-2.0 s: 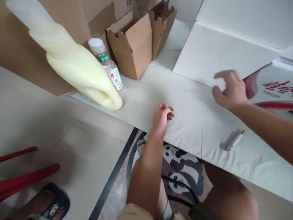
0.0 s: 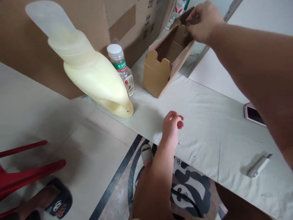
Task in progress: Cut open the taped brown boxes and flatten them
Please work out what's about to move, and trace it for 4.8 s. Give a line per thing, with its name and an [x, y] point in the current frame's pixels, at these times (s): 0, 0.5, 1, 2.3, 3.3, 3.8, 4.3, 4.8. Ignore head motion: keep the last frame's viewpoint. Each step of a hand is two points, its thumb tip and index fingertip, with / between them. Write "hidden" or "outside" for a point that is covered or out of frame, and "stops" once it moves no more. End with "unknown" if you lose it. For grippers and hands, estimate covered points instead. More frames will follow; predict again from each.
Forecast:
brown cardboard box: [195, 28] [211, 18] [253, 120] [281, 133] outside [275, 163] [265, 163] [255, 144]
brown cardboard box: [166, 60] [176, 69] [184, 70] [208, 87] stops
left hand: [181, 118]/[175, 118] [180, 116]/[173, 118] [156, 120]/[153, 121] [192, 120]/[188, 119] outside/[286, 174] [279, 185]/[252, 163] [282, 188]/[260, 150] [220, 142]/[223, 134]
right hand: [189, 31]/[190, 26] [186, 47]/[193, 43] [261, 51]/[230, 77] outside outside outside outside outside/[290, 154]

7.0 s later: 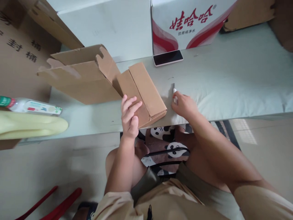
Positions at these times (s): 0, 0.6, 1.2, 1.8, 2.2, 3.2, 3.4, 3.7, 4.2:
brown cardboard box: [143, 95] [143, 93] [144, 92] [144, 92] [144, 93] [138, 89] [146, 88] [146, 87] [151, 86]
white utility knife: [175, 96] [181, 127] [168, 137] [168, 133] [191, 115] [188, 91] stops
left hand: [134, 118]/[141, 104] [140, 118]/[146, 104] [142, 118]/[147, 104] [141, 117]/[146, 104] [140, 118]/[144, 105] [124, 115]/[125, 104] [135, 112]/[138, 105] [139, 111]/[137, 106] [139, 110]/[137, 107]
right hand: [173, 103]/[171, 99] [171, 126]/[169, 125] [161, 131]/[157, 131] [162, 129]/[157, 129] [170, 125]/[169, 114] [165, 114]/[161, 106] [168, 109]/[169, 92] [167, 108]/[172, 90] [168, 107]/[171, 94]

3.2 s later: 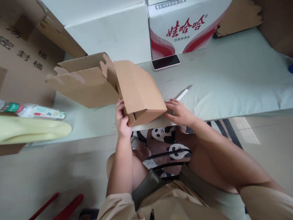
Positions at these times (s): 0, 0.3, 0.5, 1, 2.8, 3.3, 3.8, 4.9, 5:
brown cardboard box: [139, 92] [147, 90] [146, 90] [151, 88] hidden [158, 130] [149, 115] [289, 15] outside
left hand: [126, 116]/[127, 106] [137, 113]/[139, 107] [141, 112]/[138, 108] [140, 111]/[138, 108] unknown
right hand: [165, 114]/[161, 107] [168, 109]/[169, 94] [168, 109]/[171, 91] [168, 107]/[171, 95] [190, 93]/[182, 95] [178, 104]/[183, 104] [172, 105]/[171, 102] unknown

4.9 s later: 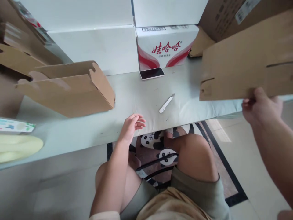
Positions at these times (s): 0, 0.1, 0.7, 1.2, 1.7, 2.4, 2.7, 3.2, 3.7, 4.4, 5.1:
brown cardboard box: [230, 51] [244, 40] [196, 50] [196, 50] [196, 50] hidden hidden hidden hidden hidden hidden
brown cardboard box: [69, 90] [69, 90] [69, 90] [69, 90] [89, 98] [131, 103] [130, 104] [135, 107] [136, 108] [136, 108] [123, 97]
white utility knife: [167, 103] [167, 103] [162, 107] [107, 103] [52, 113] [144, 104] [159, 102] [155, 99] [148, 100] [155, 96] [155, 105]
left hand: [139, 114]/[141, 118] [141, 114]/[142, 117] [120, 114]/[124, 118] [70, 121]/[79, 126] [45, 131]/[55, 129] [107, 118]/[108, 110] [107, 116]/[109, 109] [106, 118]/[103, 104] [111, 115]/[114, 114] [114, 117]/[114, 116] [95, 115]/[94, 112]

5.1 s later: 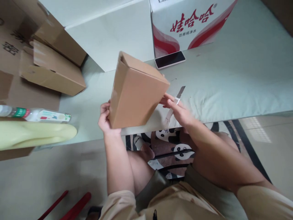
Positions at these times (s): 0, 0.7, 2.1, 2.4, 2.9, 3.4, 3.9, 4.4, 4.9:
brown cardboard box: [136, 90] [149, 95] [149, 95] [147, 95] [147, 95] [147, 95] [143, 98] [141, 97] [144, 89]
white utility knife: [174, 105] [184, 112] [229, 85] [191, 126] [176, 132] [204, 130] [177, 103] [184, 95] [184, 95]
left hand: [110, 110]/[109, 106] [132, 105]/[140, 105] [142, 116]/[147, 101] [142, 116]/[147, 102] [143, 115]/[147, 101] [140, 116]/[144, 102] [135, 118]/[133, 106] [117, 114]/[126, 109] [128, 110]/[126, 103]
right hand: [165, 100]/[155, 95] [173, 112]/[157, 103] [198, 86]/[191, 80] [167, 114]/[165, 114] [165, 116]/[159, 116] [184, 114]/[179, 112] [182, 104]/[179, 91] [163, 118]/[158, 103] [160, 103]/[169, 96]

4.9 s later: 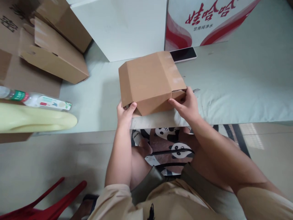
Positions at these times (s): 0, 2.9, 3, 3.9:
brown cardboard box: [151, 83] [139, 86] [146, 93] [275, 1]
left hand: [133, 103]/[130, 97] [113, 98]/[118, 95] [116, 98]/[120, 96] [122, 94]/[129, 98]
right hand: [167, 100]/[176, 93] [194, 91]/[179, 98] [181, 103]/[179, 106] [257, 55]/[261, 55]

